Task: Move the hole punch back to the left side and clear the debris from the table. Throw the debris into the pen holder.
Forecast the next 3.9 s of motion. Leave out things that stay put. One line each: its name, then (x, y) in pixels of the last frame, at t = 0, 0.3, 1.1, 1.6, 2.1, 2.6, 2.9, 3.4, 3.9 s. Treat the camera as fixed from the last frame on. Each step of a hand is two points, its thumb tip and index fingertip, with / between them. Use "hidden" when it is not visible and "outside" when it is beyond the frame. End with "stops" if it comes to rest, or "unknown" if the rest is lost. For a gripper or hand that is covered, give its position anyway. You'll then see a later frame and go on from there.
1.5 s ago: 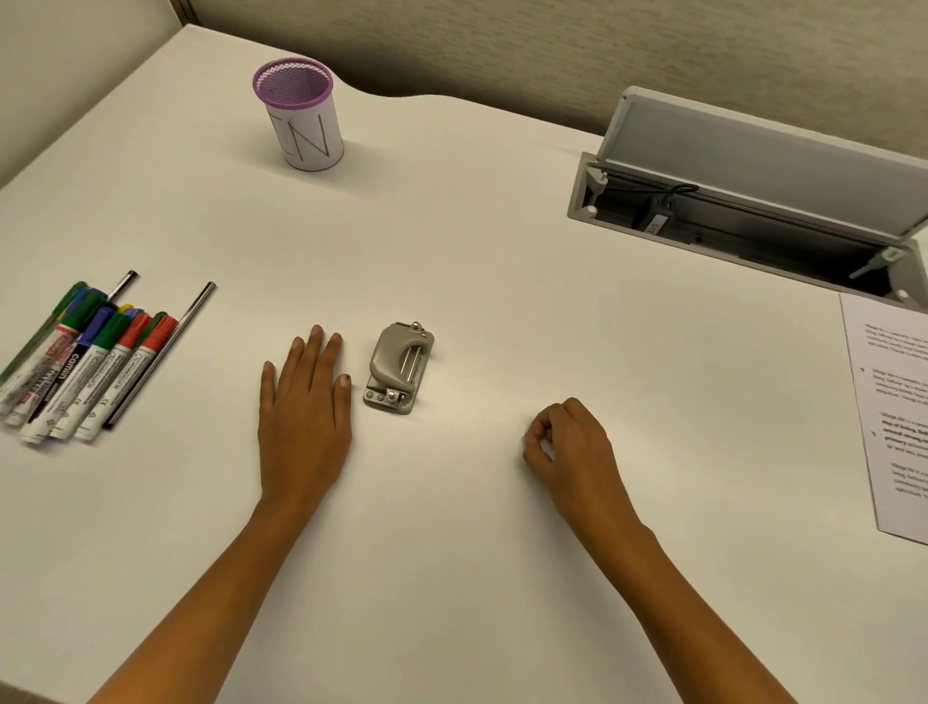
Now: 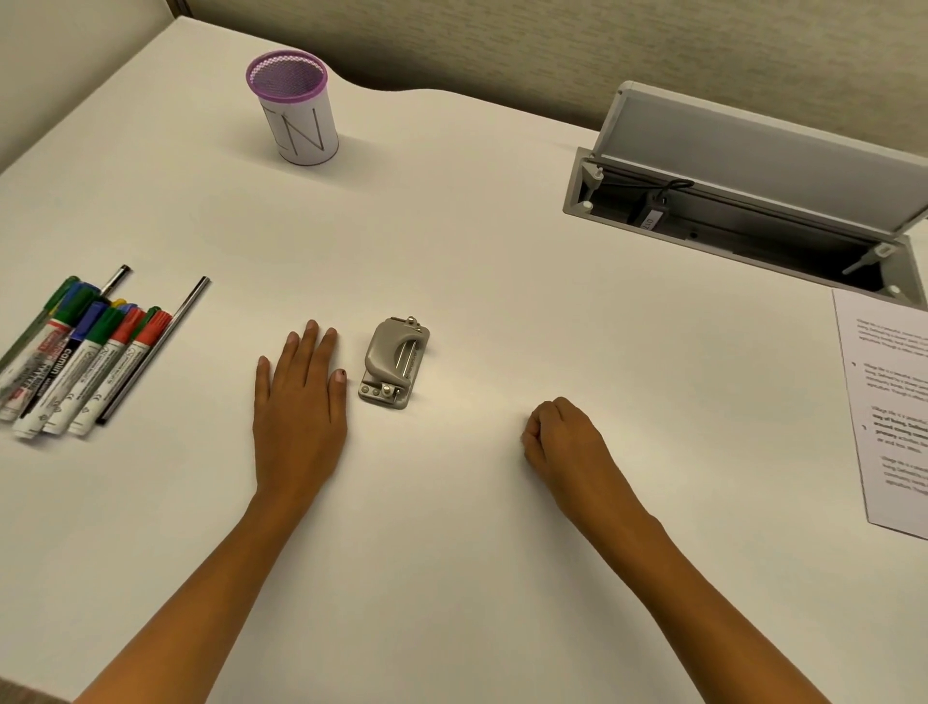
tiny paper debris: hidden (553, 434) (610, 448) (552, 446) (379, 303) (221, 25) (245, 62) hidden hidden
left hand: (331, 375)/(324, 334) (330, 375)/(324, 335) (329, 375)/(326, 337) (327, 378)/(319, 335) (298, 354)/(301, 309) (270, 321)/(273, 268) stops
right hand: (541, 420)/(531, 431) (564, 431)/(572, 433) (625, 447)/(607, 439) (563, 440)/(547, 442) (405, 308)/(376, 303) (245, 27)/(233, 34) outside/(257, 5) (264, 4)/(257, 15) outside

